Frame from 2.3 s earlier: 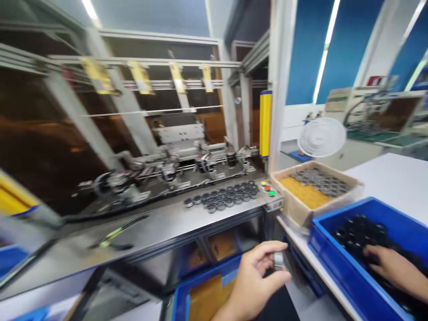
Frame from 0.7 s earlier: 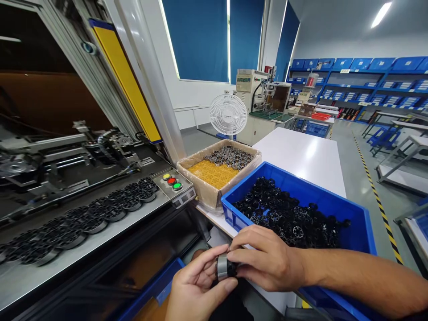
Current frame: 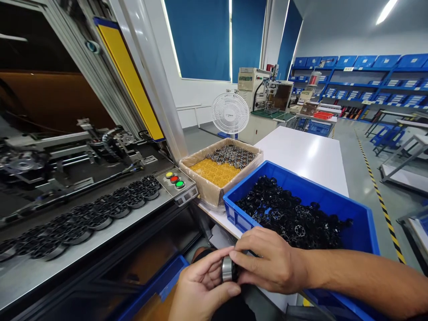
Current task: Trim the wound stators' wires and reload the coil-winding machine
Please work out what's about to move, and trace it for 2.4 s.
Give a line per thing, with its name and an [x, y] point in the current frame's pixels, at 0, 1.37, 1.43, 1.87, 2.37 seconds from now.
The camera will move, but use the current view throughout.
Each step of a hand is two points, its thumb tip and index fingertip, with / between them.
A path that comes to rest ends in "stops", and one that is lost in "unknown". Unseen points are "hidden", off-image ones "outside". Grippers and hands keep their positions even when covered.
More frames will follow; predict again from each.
right hand: [238, 284]/[231, 259] [270, 233]/[267, 230] [272, 236]/[266, 232] [270, 220]/[266, 220] [268, 210]/[263, 211]

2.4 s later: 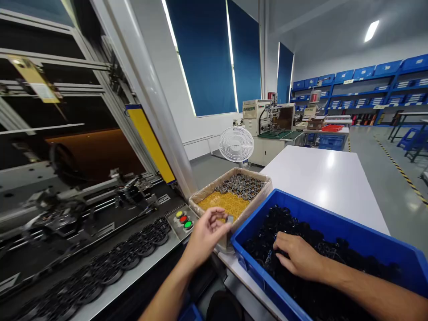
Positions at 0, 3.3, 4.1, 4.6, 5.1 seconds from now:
silver metal stator core: [229, 220] outside outside outside outside
left hand: [229, 221]/[227, 213] outside outside outside outside
right hand: [281, 254]/[276, 255] outside outside outside outside/[230, 319]

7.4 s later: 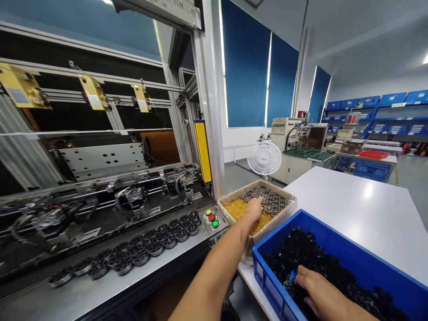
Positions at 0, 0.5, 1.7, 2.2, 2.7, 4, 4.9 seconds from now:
silver metal stator core: hidden [235, 310] outside [245, 314] outside outside outside
black plastic stator cap: hidden hidden outside [246, 320] outside outside hidden
left hand: [270, 204]/[267, 200] outside/[245, 284] outside outside/[250, 300] outside/[244, 302] outside outside
right hand: [312, 301]/[295, 289] [288, 295]/[282, 274] outside [310, 256]/[311, 248] [299, 262]/[298, 256] outside outside

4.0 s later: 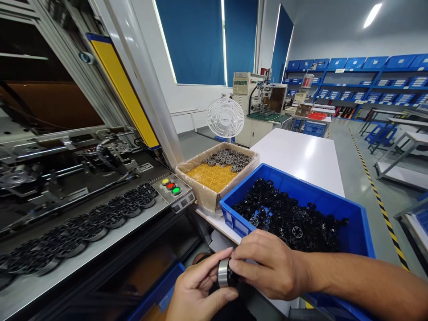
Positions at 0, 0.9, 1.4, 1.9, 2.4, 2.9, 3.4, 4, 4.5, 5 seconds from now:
silver metal stator core: [223, 273] [216, 286] outside hidden hidden hidden hidden hidden hidden hidden
silver metal stator core: hidden hidden hidden hidden hidden [224, 218] [225, 281] [221, 278] [217, 271] [212, 264]
black plastic stator cap: [232, 273] [224, 284] hidden hidden hidden hidden hidden hidden hidden hidden
black plastic stator cap: hidden hidden hidden hidden hidden [265, 209] [234, 285] [231, 280] [217, 273] [206, 268]
left hand: [236, 289]/[232, 251] [205, 297]/[222, 258] outside unknown
right hand: [243, 278]/[231, 270] [236, 281]/[229, 249] [254, 215]/[251, 205] [273, 224]/[263, 222] [267, 212]/[265, 213] [262, 212]/[257, 209] [247, 293]/[229, 272] [241, 292]/[229, 269] [260, 201]/[261, 193] [264, 199]/[266, 195]

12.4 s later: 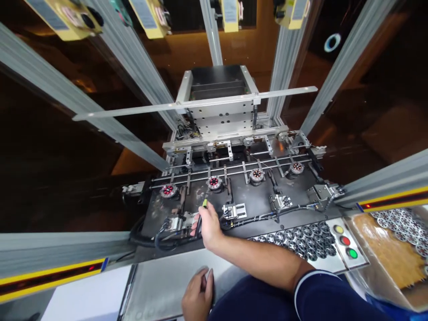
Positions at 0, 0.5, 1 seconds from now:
green and black cutting pliers: [203, 209] [205, 204] [234, 229]
right hand: [199, 204]/[196, 206] [202, 200]/[199, 201] [233, 231]/[227, 228]

